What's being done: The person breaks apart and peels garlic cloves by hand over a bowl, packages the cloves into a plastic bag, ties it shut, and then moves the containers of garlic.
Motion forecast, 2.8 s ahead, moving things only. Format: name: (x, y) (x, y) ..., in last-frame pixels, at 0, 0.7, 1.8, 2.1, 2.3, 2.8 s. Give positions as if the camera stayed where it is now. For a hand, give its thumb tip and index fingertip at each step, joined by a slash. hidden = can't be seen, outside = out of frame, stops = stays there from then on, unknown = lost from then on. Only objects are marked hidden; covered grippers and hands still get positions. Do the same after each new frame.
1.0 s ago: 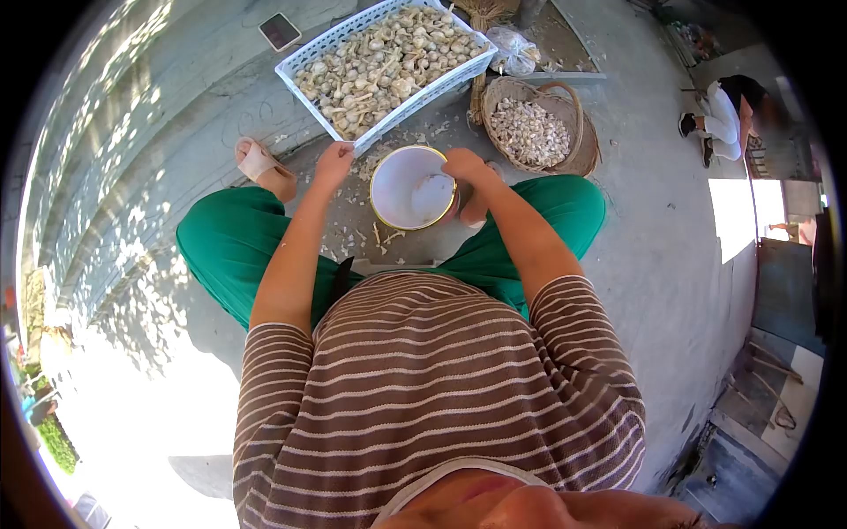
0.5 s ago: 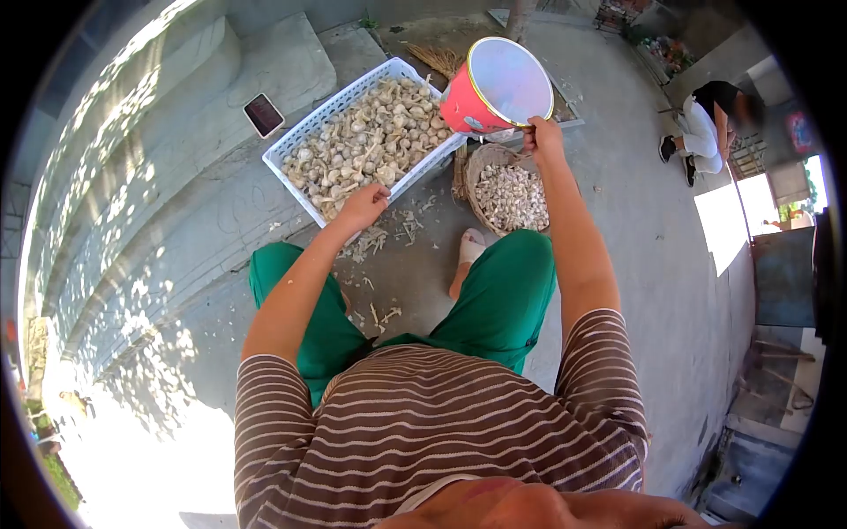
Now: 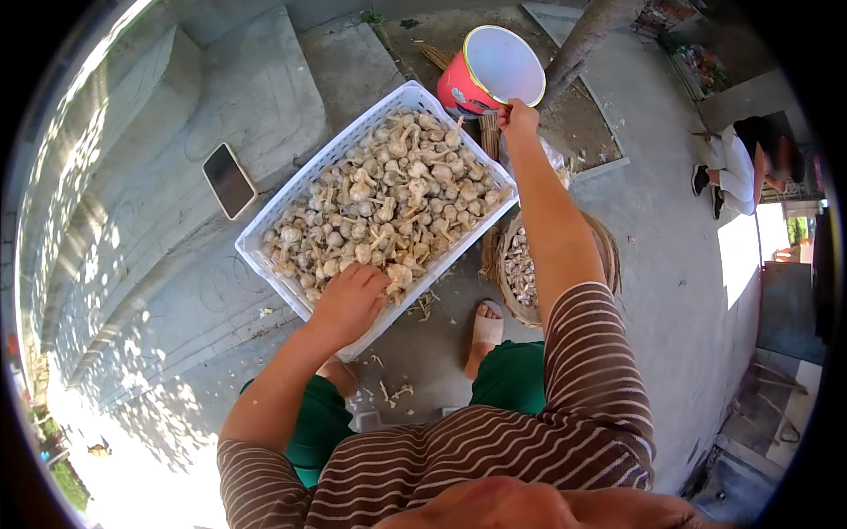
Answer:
red plastic bucket with yellow rim: (492, 71) (474, 78) (464, 83) stops
left hand: (379, 302)/(383, 282) (376, 287)/(382, 265) (363, 312)/(367, 293) (353, 298)/(351, 285) (348, 301)/(348, 282) (298, 295)/(285, 282)
right hand: (510, 99)/(508, 101) (496, 93)/(493, 98) (385, 175)/(395, 142) (349, 245)/(349, 220) (364, 282)/(350, 256) (475, 190)/(477, 173)

